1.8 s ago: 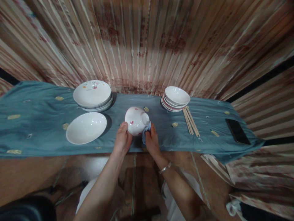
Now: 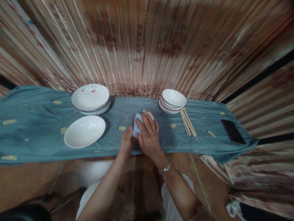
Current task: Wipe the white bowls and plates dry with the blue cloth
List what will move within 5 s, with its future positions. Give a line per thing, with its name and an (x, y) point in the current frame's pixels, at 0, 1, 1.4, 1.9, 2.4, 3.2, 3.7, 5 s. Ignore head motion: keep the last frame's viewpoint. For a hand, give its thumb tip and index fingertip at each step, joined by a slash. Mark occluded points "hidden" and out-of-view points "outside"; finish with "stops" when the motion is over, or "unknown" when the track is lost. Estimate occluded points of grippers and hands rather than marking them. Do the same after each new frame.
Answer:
white red-rimmed bowl with red flowers: (148, 118) (142, 126) (136, 123) (133, 124) (132, 122) (140, 117) (143, 123) (144, 123)
blue cloth: (137, 124) (155, 121) (150, 122) (146, 125) (140, 128) (133, 125) (142, 119) (155, 119)
left hand: (132, 127)/(134, 129) (132, 126)/(133, 130) (124, 122)/(127, 122) (122, 123)/(128, 118) (122, 124)/(128, 118) (130, 123)/(133, 122) (138, 125)/(140, 125) (135, 123)/(136, 123)
right hand: (140, 132)/(135, 120) (155, 115)/(153, 121) (151, 118)/(148, 123) (146, 125)/(146, 118) (135, 135)/(142, 123) (135, 133)/(130, 124) (140, 126)/(138, 116) (155, 114)/(151, 117)

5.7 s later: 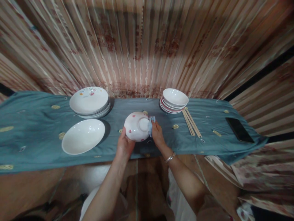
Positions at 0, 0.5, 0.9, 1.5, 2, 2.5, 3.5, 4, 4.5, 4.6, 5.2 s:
white red-rimmed bowl with red flowers: (137, 126) (134, 124) (133, 124) (135, 125) (145, 124) (142, 123) (141, 122) (143, 123) (144, 123) (144, 123) (138, 124)
blue cloth: (152, 125) (143, 131) (140, 133) (152, 129) (159, 117) (151, 121) (145, 123) (150, 121) (155, 124) (155, 125) (149, 129)
left hand: (125, 126)/(129, 120) (122, 126)/(127, 120) (122, 126)/(127, 120) (124, 124)/(129, 119) (135, 123)/(138, 124) (132, 122)/(136, 120) (134, 122)/(138, 121) (137, 122)/(138, 119) (136, 124)/(138, 123) (135, 123)/(137, 123) (127, 123)/(132, 118)
right hand: (152, 120)/(148, 120) (144, 131)/(146, 121) (141, 137)/(144, 124) (152, 130)/(152, 120) (158, 114)/(157, 113) (153, 120)/(149, 115) (148, 130)/(142, 126) (149, 127)/(149, 120) (158, 123)/(154, 119) (158, 123)/(155, 120) (149, 133)/(148, 126)

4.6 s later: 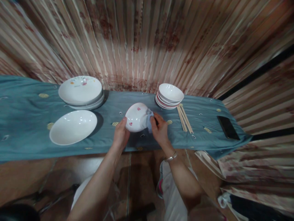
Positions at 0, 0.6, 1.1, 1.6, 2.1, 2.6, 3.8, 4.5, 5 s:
white red-rimmed bowl with red flowers: (137, 117) (132, 118) (131, 118) (133, 116) (138, 117) (139, 118) (135, 117) (142, 127) (142, 118)
blue cloth: (149, 120) (143, 124) (140, 124) (138, 121) (144, 118) (149, 121) (143, 144) (147, 117) (132, 119)
left hand: (128, 116)/(131, 116) (120, 116)/(126, 112) (120, 118)/(126, 112) (124, 115)/(130, 112) (131, 117)/(134, 117) (131, 117)/(134, 118) (124, 115)/(130, 112) (138, 123)/(140, 124) (132, 122)/(133, 122)
right hand: (152, 117)/(148, 114) (142, 127)/(142, 120) (142, 131)/(137, 123) (141, 130)/(135, 123) (147, 125)/(141, 117) (153, 122)/(148, 114) (147, 134)/(140, 128) (151, 118)/(151, 104) (133, 122)/(131, 112)

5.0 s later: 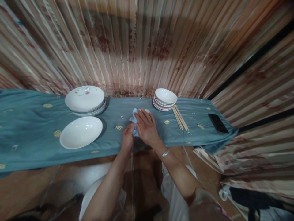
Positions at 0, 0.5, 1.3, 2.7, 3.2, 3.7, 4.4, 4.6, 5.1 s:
white red-rimmed bowl with red flowers: (143, 119) (139, 126) (134, 124) (138, 119) (147, 120) (149, 123) stops
blue cloth: (135, 120) (142, 116) (147, 117) (135, 121) (147, 121) (156, 123) (159, 121) (159, 121) (159, 118)
left hand: (135, 124)/(136, 123) (133, 123)/(136, 125) (123, 123)/(128, 118) (129, 122)/(138, 118) (150, 132)/(150, 128) (151, 139)/(156, 136) (146, 135)/(138, 122) (142, 131)/(135, 123) (143, 130)/(140, 126)
right hand: (136, 124)/(133, 115) (143, 111)/(140, 110) (149, 113)/(145, 117) (133, 125)/(134, 114) (146, 118)/(148, 110) (153, 121)/(152, 112) (159, 122)/(156, 116) (159, 120)/(156, 117) (158, 118)/(156, 116)

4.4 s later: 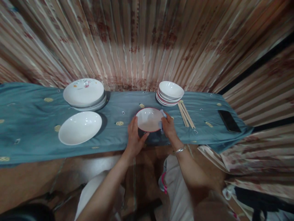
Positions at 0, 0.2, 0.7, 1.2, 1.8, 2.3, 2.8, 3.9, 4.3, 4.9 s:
white red-rimmed bowl with red flowers: (149, 120) (150, 120) (151, 120) (149, 117) (147, 119) (149, 122) (150, 125) (145, 118) (140, 116) (139, 115)
blue cloth: (162, 117) (163, 117) (163, 114) (158, 118) (154, 118) (152, 117) (140, 118) (159, 113) (147, 117) (142, 127)
left hand: (148, 132)/(139, 118) (143, 128)/(136, 119) (144, 126)/(142, 122) (143, 124)/(137, 120) (141, 123)/(136, 119) (143, 125)/(139, 120) (143, 125)/(139, 121) (139, 122)/(133, 117) (135, 120)/(129, 116) (135, 120)/(129, 114)
right hand: (162, 118)/(159, 112) (162, 117)/(159, 112) (161, 114)/(160, 112) (160, 112)/(156, 111) (159, 113)/(155, 112) (155, 111)/(150, 109) (142, 116)/(137, 112) (163, 108)/(162, 103) (150, 121)/(146, 115) (147, 131)/(139, 124)

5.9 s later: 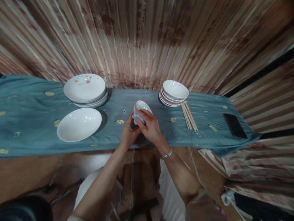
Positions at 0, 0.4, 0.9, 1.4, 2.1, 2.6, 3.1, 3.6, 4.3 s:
white red-rimmed bowl with red flowers: (143, 111) (144, 111) (146, 117) (147, 116) (144, 113) (144, 109) (158, 97) (186, 80) (179, 86)
blue cloth: (137, 117) (139, 115) (142, 108) (153, 108) (159, 124) (158, 128) (170, 121) (185, 107) (179, 107)
left hand: (146, 127)/(137, 112) (147, 125)/(138, 110) (148, 127)/(140, 110) (148, 127)/(139, 110) (144, 123)/(135, 108) (141, 118)/(132, 107) (148, 101)/(146, 95) (173, 81)/(169, 73) (164, 85)/(166, 82)
right hand: (137, 119)/(132, 111) (137, 115)/(133, 110) (141, 107)/(139, 105) (155, 104)/(154, 104) (157, 118)/(156, 121) (155, 115)/(153, 119) (171, 106)/(166, 105) (194, 95)/(193, 89) (185, 95)/(185, 92)

